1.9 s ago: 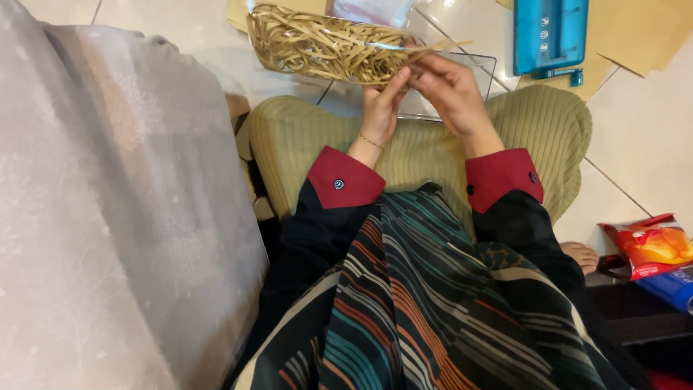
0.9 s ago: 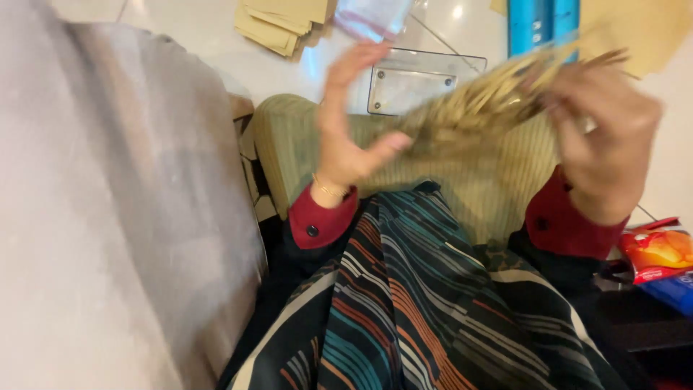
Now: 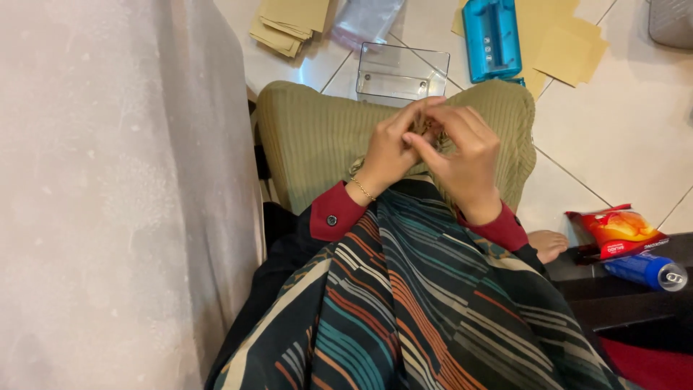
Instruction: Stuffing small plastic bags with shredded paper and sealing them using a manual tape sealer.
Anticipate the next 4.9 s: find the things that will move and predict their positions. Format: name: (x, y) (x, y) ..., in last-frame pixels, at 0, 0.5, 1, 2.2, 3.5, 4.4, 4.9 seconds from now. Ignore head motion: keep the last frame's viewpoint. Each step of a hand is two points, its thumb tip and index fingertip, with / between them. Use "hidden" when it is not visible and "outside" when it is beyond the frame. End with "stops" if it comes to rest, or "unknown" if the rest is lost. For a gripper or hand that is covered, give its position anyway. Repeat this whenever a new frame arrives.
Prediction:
clear plastic bag of shredded paper: (420, 146) (418, 142) (411, 141) (405, 136) (411, 141) (400, 139) (399, 144)
left hand: (438, 131)/(440, 100) (435, 130)/(440, 99) (416, 119)/(422, 93) (392, 101)/(413, 91) (406, 110)/(420, 98) (384, 101)/(403, 89) (403, 135)/(416, 87)
right hand: (407, 125)/(425, 111) (449, 108)/(446, 109) (437, 130)/(439, 104) (457, 127)/(466, 119) (430, 114)/(420, 110) (421, 129)/(412, 109) (417, 139)/(417, 134)

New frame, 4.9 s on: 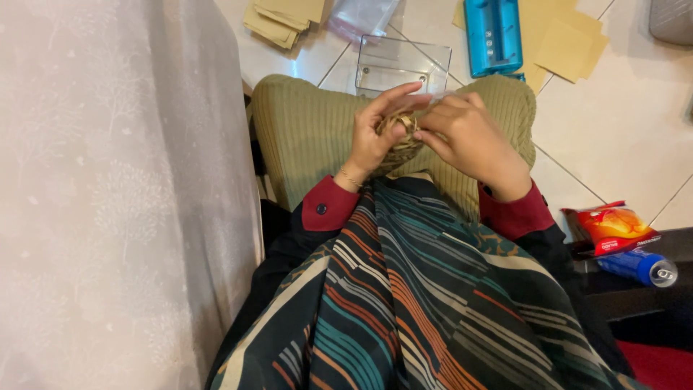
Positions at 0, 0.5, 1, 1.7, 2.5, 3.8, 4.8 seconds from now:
clear plastic bag of shredded paper: (401, 141) (404, 140) (403, 143) (410, 148) (435, 140) (424, 93) (433, 85)
left hand: (406, 132)/(419, 82) (414, 106)/(421, 99) (410, 103)/(419, 98) (410, 114)/(417, 102) (429, 128)/(438, 113) (407, 68)/(410, 64) (415, 54)/(422, 39)
right hand: (418, 136)/(418, 130) (422, 120)/(432, 119) (413, 119)/(421, 121) (408, 110)/(414, 97) (438, 99)/(437, 103) outside (532, 68)/(529, 69)

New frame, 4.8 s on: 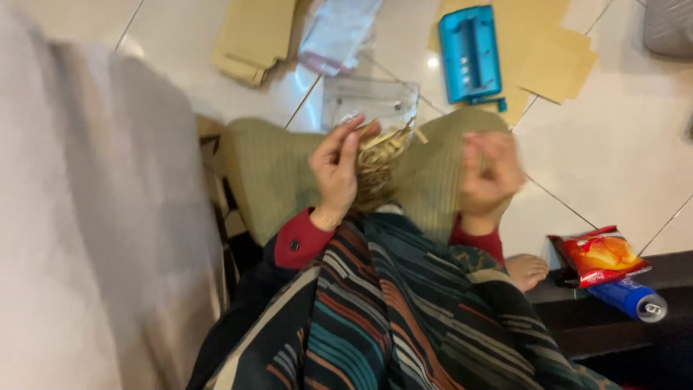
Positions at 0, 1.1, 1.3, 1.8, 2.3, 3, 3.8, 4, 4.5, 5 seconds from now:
clear plastic bag of shredded paper: (379, 160) (366, 208) (359, 204) (370, 200) (370, 203) (370, 212) (372, 204) (371, 204) (368, 199) (373, 198)
left hand: (357, 133)/(362, 116) (349, 186)/(359, 174) (373, 193)/(363, 170) (371, 183)/(363, 165) (375, 186)/(368, 170) (370, 192)/(368, 172) (378, 188)/(367, 170) (378, 188)/(367, 169) (365, 180)/(354, 163) (369, 181)/(363, 170)
right hand: (477, 138)/(475, 136) (361, 223)/(356, 179) (372, 217)/(360, 179) (408, 189)/(413, 180) (399, 175)/(394, 173) (389, 196)/(382, 194) (393, 178)/(405, 176) (392, 173)/(397, 175) (415, 169)/(420, 163) (394, 170)/(406, 157)

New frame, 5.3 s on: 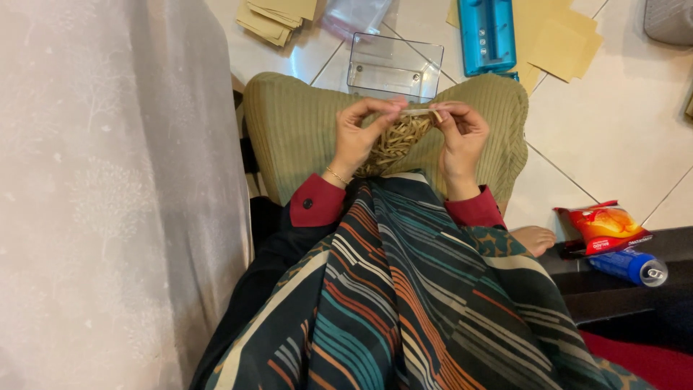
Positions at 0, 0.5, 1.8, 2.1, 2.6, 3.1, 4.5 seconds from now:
clear plastic bag of shredded paper: (398, 141) (394, 136) (398, 134) (392, 139) (393, 135) (395, 142) (381, 138)
left hand: (401, 113)/(400, 108) (396, 105)/(396, 98) (386, 106)/(388, 100) (390, 107)/(390, 100) (385, 103)/(385, 96) (398, 114)/(392, 103) (366, 107)/(371, 117)
right hand: (439, 107)/(441, 108) (443, 119)/(455, 117) (426, 115)/(435, 113) (402, 130)/(407, 111) (411, 115)/(419, 117) (411, 114)/(417, 109) (426, 113)/(425, 122)

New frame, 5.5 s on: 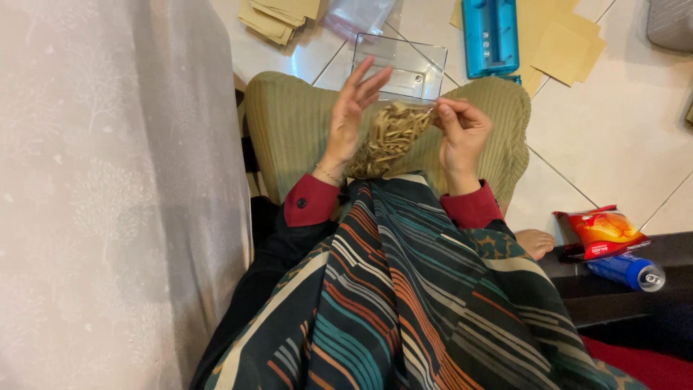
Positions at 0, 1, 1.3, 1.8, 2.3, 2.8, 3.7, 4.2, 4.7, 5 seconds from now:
clear plastic bag of shredded paper: (390, 138) (451, 53) outside outside hidden hidden hidden hidden hidden hidden
blue hand-crank paper shredder top: (491, 36) (491, 36) (491, 36) (499, 6) (404, 48) stops
clear plastic shredder bin: (401, 67) (401, 67) (401, 67) (399, 62) (353, 62) hidden hidden hidden hidden hidden
left hand: (361, 105)/(376, 65) (321, 48)/(315, 33) (346, 63)/(333, 53) (355, 65)/(352, 57) (342, 52)/(356, 55) (368, 61)/(353, 38) (364, 56)/(353, 38) stops
right hand: (441, 105)/(440, 100) (466, 85)/(483, 64) outside (469, 25)/outside (398, 85)/(363, 25) outside (513, 60)/(518, 59) (495, 41)/(522, 44) (487, 46)/(541, 28) (492, 51)/(553, 33)

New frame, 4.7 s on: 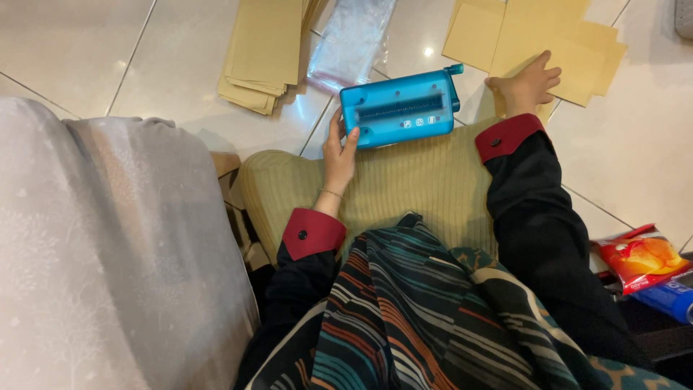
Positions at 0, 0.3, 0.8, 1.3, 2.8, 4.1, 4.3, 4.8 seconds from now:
long brown paper sheet: (534, 38) (533, 39) (529, 50) (476, 45) (387, 63) (389, 69) stops
left hand: (355, 129)/(343, 106) (354, 131)/(343, 108) (353, 130)/(342, 109) (374, 119)/(354, 83) (413, 126)/(354, 60) (401, 133)/(355, 61) (401, 133)/(356, 57) (401, 130)/(357, 55)
right hand: (487, 78)/(546, 54) (493, 78)/(560, 54) (552, 75)/(546, 70) (500, 50)/(504, 55) (463, 136)/(462, 129) (462, 108)/(453, 101) (457, 62)/(459, 70) (475, 81)/(466, 85)

